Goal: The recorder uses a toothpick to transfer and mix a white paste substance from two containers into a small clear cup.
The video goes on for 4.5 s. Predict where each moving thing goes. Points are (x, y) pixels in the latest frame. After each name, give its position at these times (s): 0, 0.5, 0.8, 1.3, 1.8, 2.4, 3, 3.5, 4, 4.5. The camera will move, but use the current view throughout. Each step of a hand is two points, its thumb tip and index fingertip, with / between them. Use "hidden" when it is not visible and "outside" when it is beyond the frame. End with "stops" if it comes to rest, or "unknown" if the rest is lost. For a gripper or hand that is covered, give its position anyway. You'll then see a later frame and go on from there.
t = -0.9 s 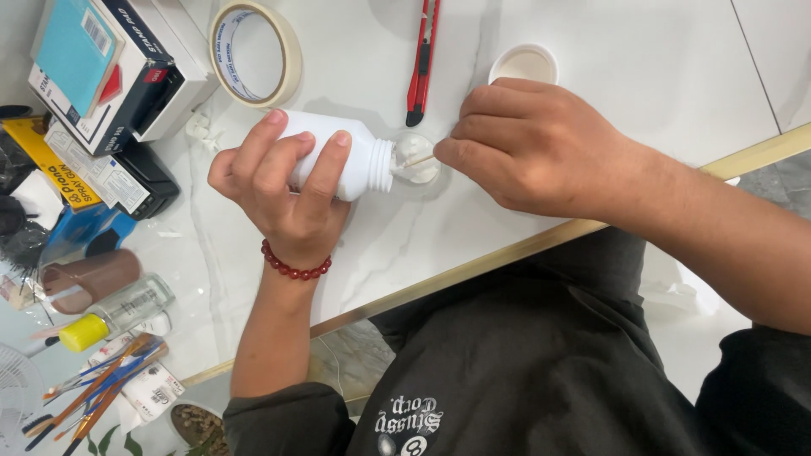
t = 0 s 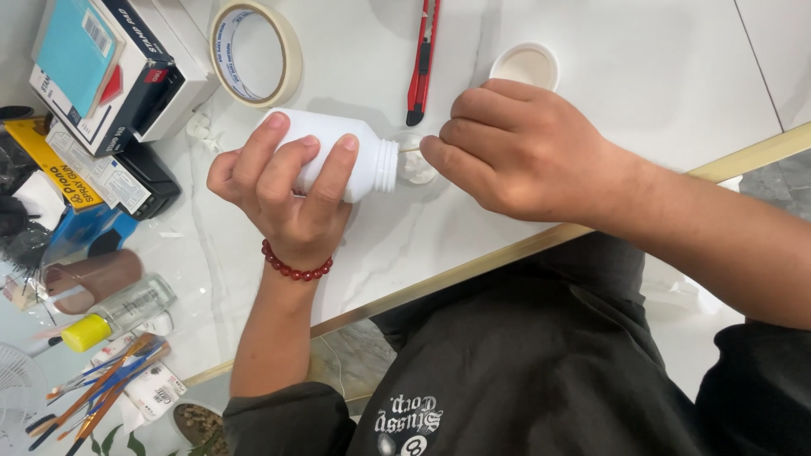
white wide-mouth plastic bottle: (329, 153) (329, 155) (329, 158) (336, 164) (328, 158) (321, 158) (325, 158) (312, 156) (334, 181) (256, 196)
wooden toothpick: (411, 149) (411, 151) (418, 158) (399, 164) (409, 171) (408, 164) (414, 167) (419, 164) (441, 172) (436, 167)
left hand: (349, 143)/(357, 144) (345, 136)/(360, 144) (338, 141)/(356, 146) (343, 148)/(353, 143) (341, 141)/(350, 148) (334, 139)/(344, 149) (342, 139)/(346, 151) (348, 136)/(312, 151) (377, 182)/(300, 161) (320, 206)/(187, 208)
right hand: (446, 153)/(436, 141) (453, 149)/(439, 139) (461, 153)/(454, 150) (427, 168)/(416, 167) (446, 163)/(439, 153) (449, 155)/(437, 148) (449, 157)/(446, 151) (455, 155)/(454, 147) (479, 151)/(478, 154) (476, 159)/(469, 167)

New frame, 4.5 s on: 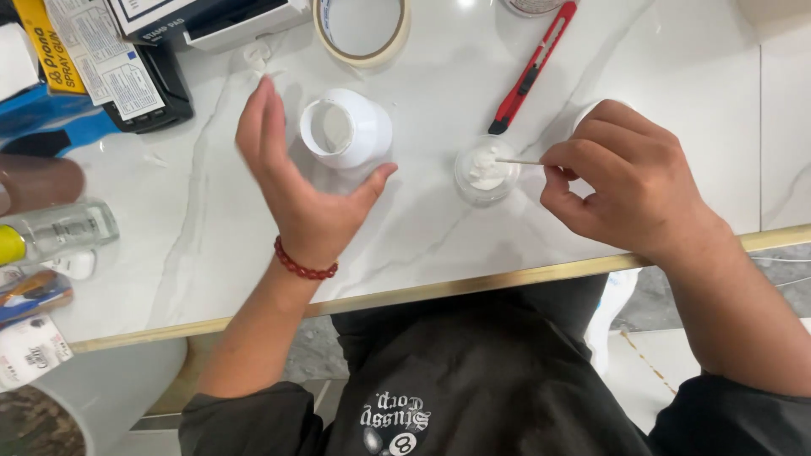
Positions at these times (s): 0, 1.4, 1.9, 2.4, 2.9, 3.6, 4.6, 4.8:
wooden toothpick: (518, 161) (485, 165) (490, 167) (482, 183) (475, 172) (496, 186) (502, 157) hidden
left hand: (390, 162)/(286, 104) (492, 194)/(490, 146) (493, 193)/(490, 139) (493, 193)/(490, 138) (493, 192)/(493, 138) (498, 196)/(500, 139) (507, 210)/(486, 116) (504, 204)/(486, 114)
right hand: (556, 165)/(559, 168) (510, 172)/(503, 171) (507, 170)/(496, 164) (511, 174)/(492, 168) (502, 167)/(489, 160) (523, 175)/(518, 170) (511, 162)/(521, 155) (498, 178)/(507, 169)

